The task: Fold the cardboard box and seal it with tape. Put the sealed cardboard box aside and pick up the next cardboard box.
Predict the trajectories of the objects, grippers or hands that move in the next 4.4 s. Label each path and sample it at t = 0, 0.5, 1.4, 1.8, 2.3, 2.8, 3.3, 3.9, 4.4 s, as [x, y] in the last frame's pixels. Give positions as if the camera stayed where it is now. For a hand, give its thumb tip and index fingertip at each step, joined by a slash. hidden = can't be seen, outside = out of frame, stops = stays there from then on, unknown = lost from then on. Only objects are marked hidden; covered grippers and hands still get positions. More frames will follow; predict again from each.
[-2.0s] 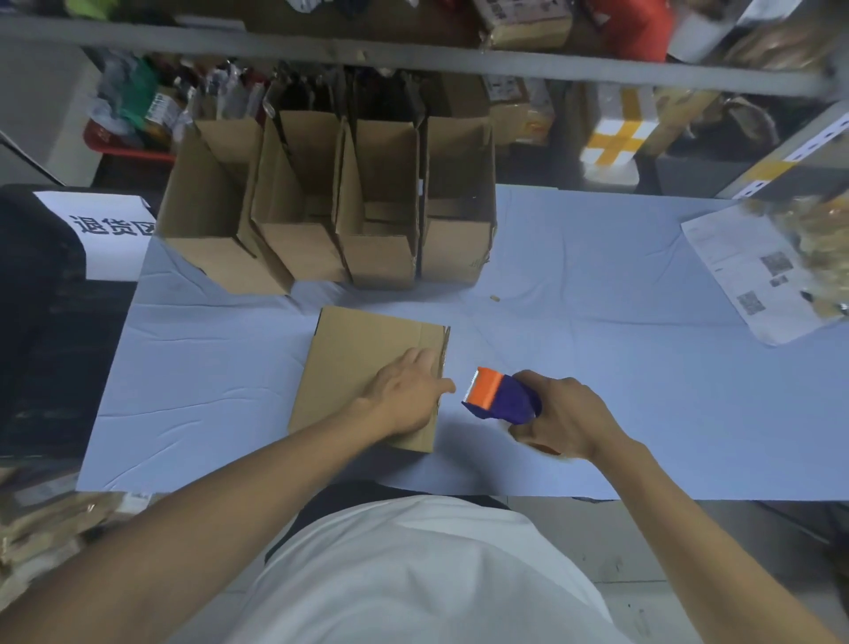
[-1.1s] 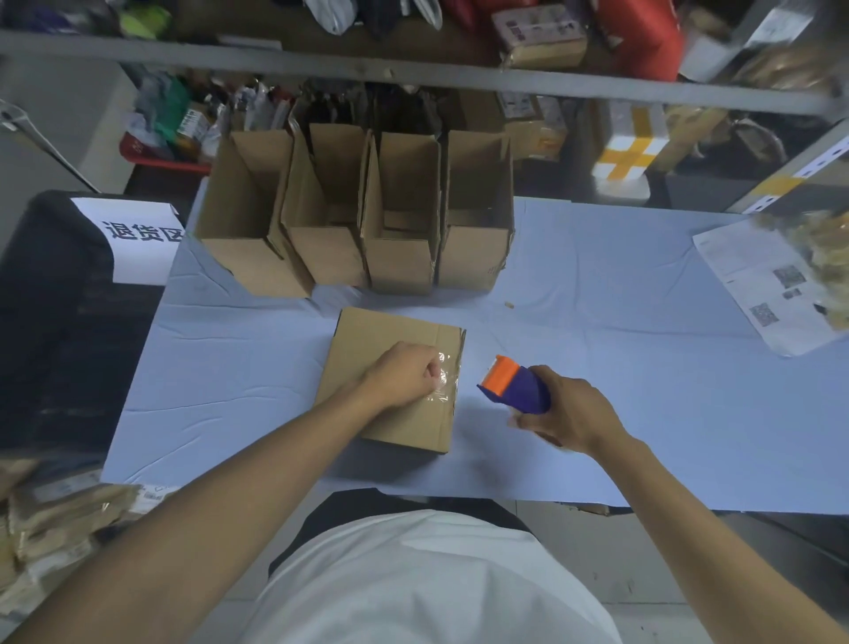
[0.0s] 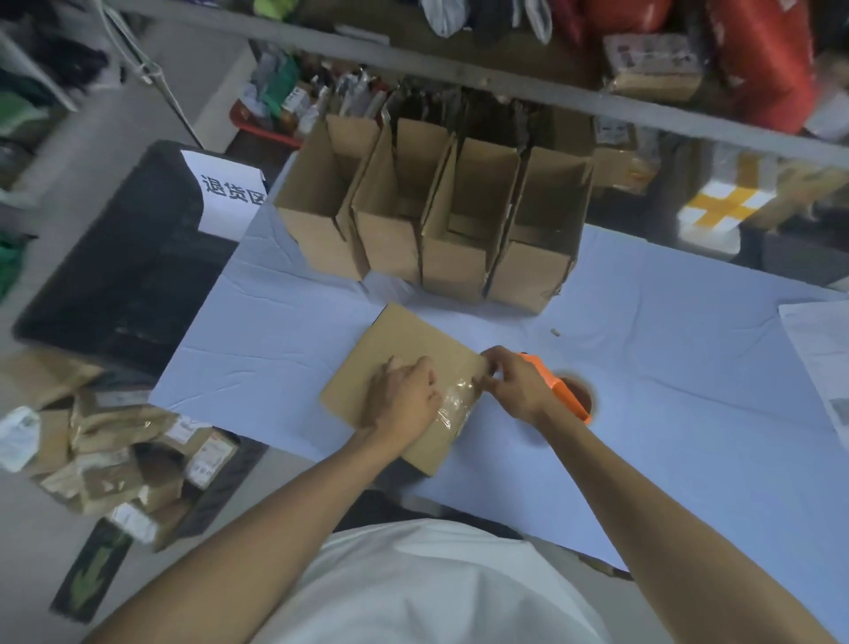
brown cardboard box: [405, 386] [410, 374] [431, 387] [416, 380] [441, 396] [555, 405] [699, 270] [693, 243] [692, 254]
left hand: [439, 394]/[432, 386] [463, 437]/[435, 396] [409, 342]/[409, 347] [384, 329]/[379, 337] [418, 388]/[422, 349] [513, 371]/[512, 297] [682, 246]/[668, 212] [632, 237]/[631, 180] [357, 195]/[333, 128]
right hand: [479, 378]/[477, 366] [479, 369]/[487, 380] [437, 339]/[435, 346] [423, 327]/[443, 327] [457, 415]/[493, 406] [618, 407]/[639, 389] [761, 291]/[805, 273] [717, 247]/[795, 201] [391, 203]/[411, 139]

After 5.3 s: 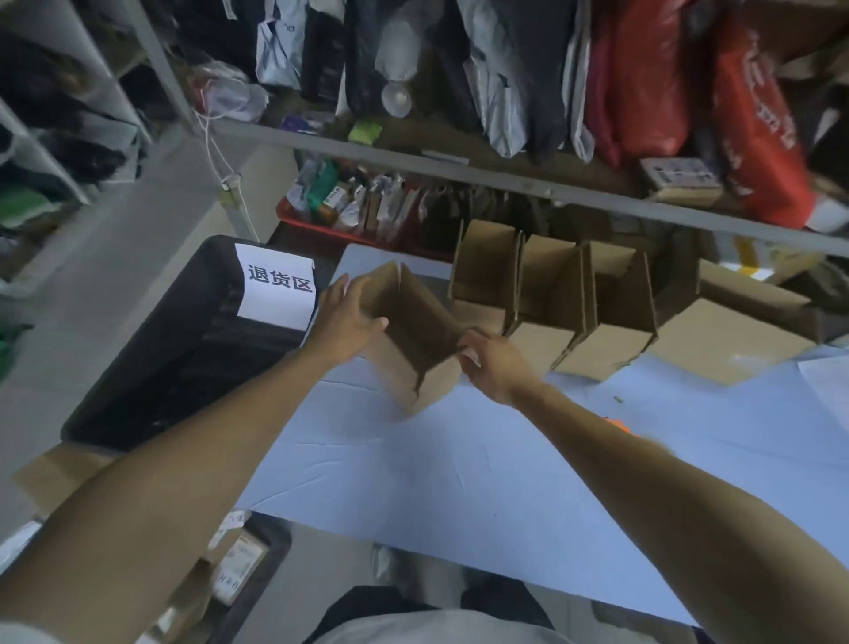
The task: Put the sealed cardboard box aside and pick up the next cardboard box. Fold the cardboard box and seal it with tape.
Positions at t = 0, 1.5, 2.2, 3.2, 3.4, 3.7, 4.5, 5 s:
brown cardboard box: [410, 337] [522, 447] [541, 492] [556, 514] [555, 514] [558, 513] [553, 505] [519, 436]
orange and blue tape dispenser: [621, 428] [635, 454] [648, 454] [648, 454] [648, 454] [648, 454] [648, 454] [657, 459]
left hand: [386, 316]/[367, 277] [523, 451]/[507, 381] [546, 417]/[547, 407] [548, 439]/[547, 438] [544, 435]/[543, 437] [544, 436]/[545, 436] [545, 422]/[545, 420] [575, 467]/[547, 410]
right hand: [458, 355]/[456, 347] [629, 458]/[621, 461] [604, 444]/[572, 423] [563, 438]/[565, 441] [560, 442]/[567, 444] [559, 440]/[565, 442] [566, 434]/[577, 441] [609, 428]/[617, 441]

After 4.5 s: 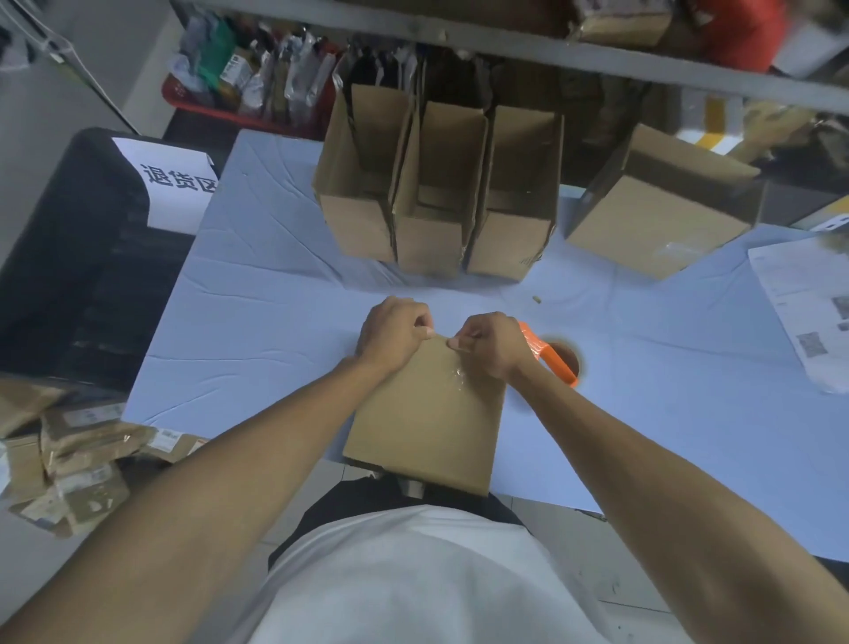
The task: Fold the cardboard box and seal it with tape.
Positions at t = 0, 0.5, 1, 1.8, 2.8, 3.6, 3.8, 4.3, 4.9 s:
brown cardboard box: [428, 412] [398, 345] [397, 340] stops
orange and blue tape dispenser: [549, 357] [555, 362] [528, 346] [518, 356] [532, 359] [531, 391] [524, 381] [524, 355] [528, 377]
left hand: [427, 329]/[428, 327] [454, 375]/[433, 317] [443, 353]/[437, 316] [470, 332]/[474, 334] [431, 319]/[422, 323] [469, 341]/[465, 342] [468, 346]/[453, 334] [479, 328]/[481, 339] [429, 334]/[421, 344]
right hand: [450, 341]/[458, 348] [497, 333]/[505, 347] [543, 370]/[539, 342] [499, 386]/[519, 344] [533, 384]/[533, 347] [522, 392]/[528, 371] [526, 399]/[529, 374] [516, 386]/[522, 336] [526, 406]/[521, 356]

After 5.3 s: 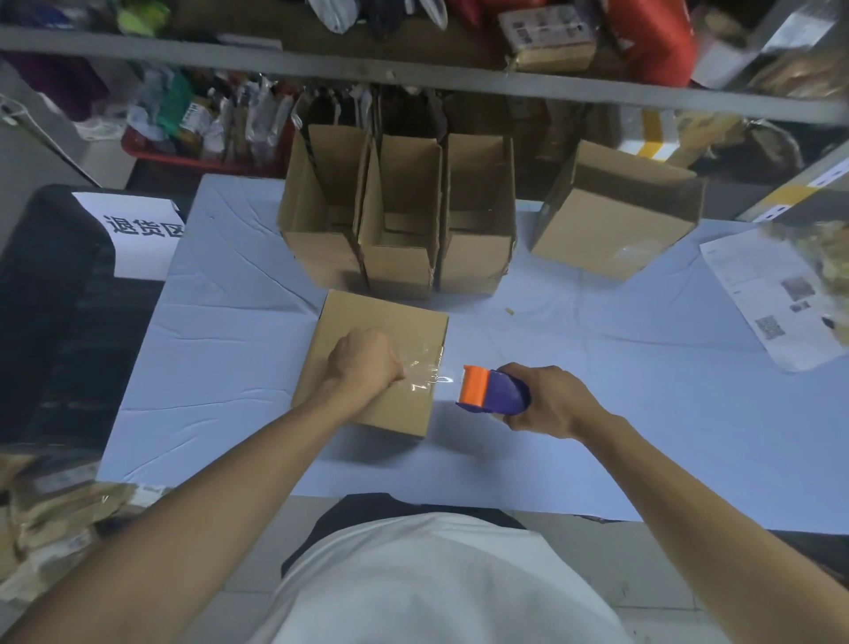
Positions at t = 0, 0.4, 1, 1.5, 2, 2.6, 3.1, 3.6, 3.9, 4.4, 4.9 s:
brown cardboard box: [371, 363] [376, 362] [373, 361] [373, 360] [349, 356] [328, 368] [301, 368] [293, 377] [284, 380] [286, 364] [315, 384]
orange and blue tape dispenser: [500, 392] [486, 394] [509, 357] [531, 363] stops
left hand: [400, 370]/[387, 369] [419, 375]/[441, 369] [430, 387]/[439, 389] [437, 351]/[432, 351] [407, 402]/[388, 389] [326, 331]/[322, 336] [288, 324]/[283, 332] [294, 328]/[295, 334] [298, 337]/[292, 334] [306, 409]/[301, 298] [271, 362]/[282, 349]
right hand: [502, 422]/[495, 378] [493, 421]/[488, 380] [497, 372]/[522, 354] [467, 349]/[466, 327] [424, 375]/[405, 343] [339, 327]/[330, 324] [322, 330]/[319, 320] [317, 333]/[312, 325] [316, 329]/[310, 324] [326, 310]/[324, 307] [368, 373]/[411, 334]

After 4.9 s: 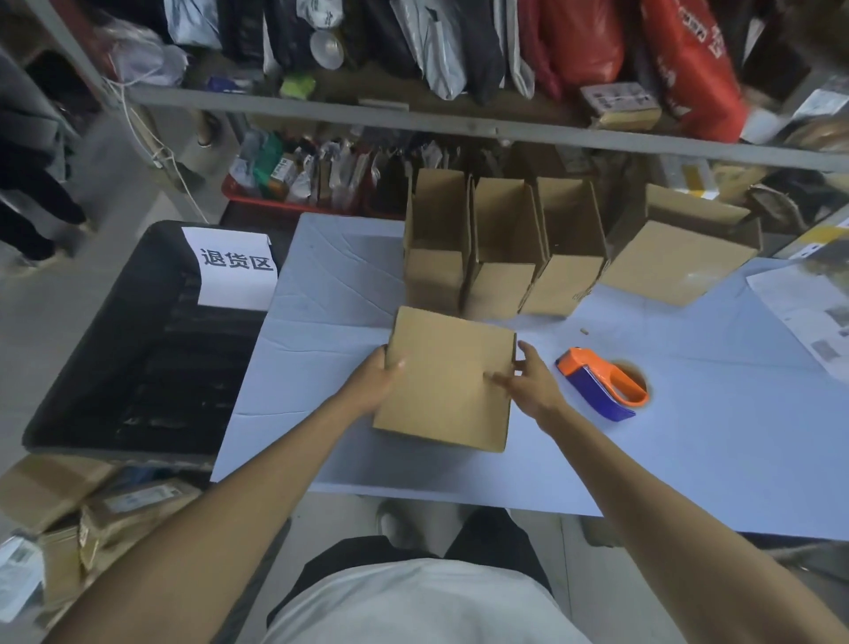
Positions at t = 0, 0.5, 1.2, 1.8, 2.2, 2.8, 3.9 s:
brown cardboard box: [446, 378] [444, 375] [491, 371] [499, 371] [495, 372] [504, 404] [497, 413]
orange and blue tape dispenser: [604, 382] [604, 382] [601, 377] [623, 372] stops
left hand: [403, 360]/[405, 352] [469, 406]/[450, 340] [526, 401]/[492, 341] [558, 392]/[539, 321] [550, 390]/[542, 315] [553, 377]/[531, 349] [515, 352]/[515, 354]
right hand: [487, 372]/[517, 341] [527, 377]/[531, 365] [609, 394]/[614, 378] [551, 357]/[550, 375] [545, 371]/[541, 369] [538, 389]/[532, 366] [527, 363]/[522, 362]

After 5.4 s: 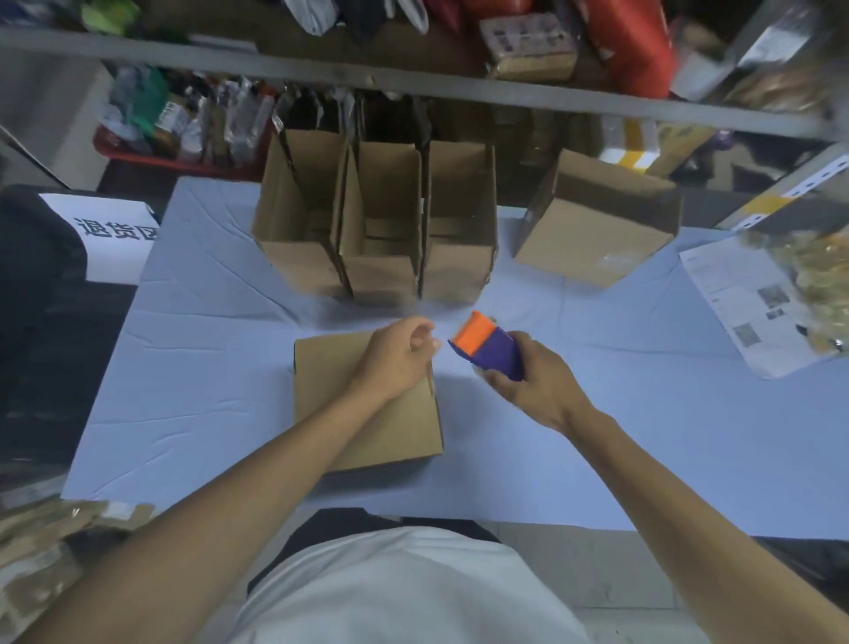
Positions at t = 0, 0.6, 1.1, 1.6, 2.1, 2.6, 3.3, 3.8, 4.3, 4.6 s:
orange and blue tape dispenser: [495, 351] [477, 356] [516, 368] [497, 362] [486, 376] [503, 374] [512, 396] [494, 394] [491, 382] [494, 370]
left hand: [432, 340]/[429, 329] [421, 347]/[429, 349] [393, 367]/[387, 382] [389, 371]/[362, 379] [427, 375]/[434, 367] [432, 362]/[434, 375] [387, 397]/[385, 397] [390, 396]/[359, 400] [438, 405]/[433, 408] [444, 402]/[443, 396]
right hand: [489, 369]/[499, 349] [475, 388]/[475, 345] [529, 393]/[517, 360] [509, 385]/[503, 357] [486, 392]/[489, 368] [509, 401]/[497, 365] [523, 423]/[513, 389] [511, 417]/[501, 388] [480, 401]/[501, 379] [494, 389]/[486, 363]

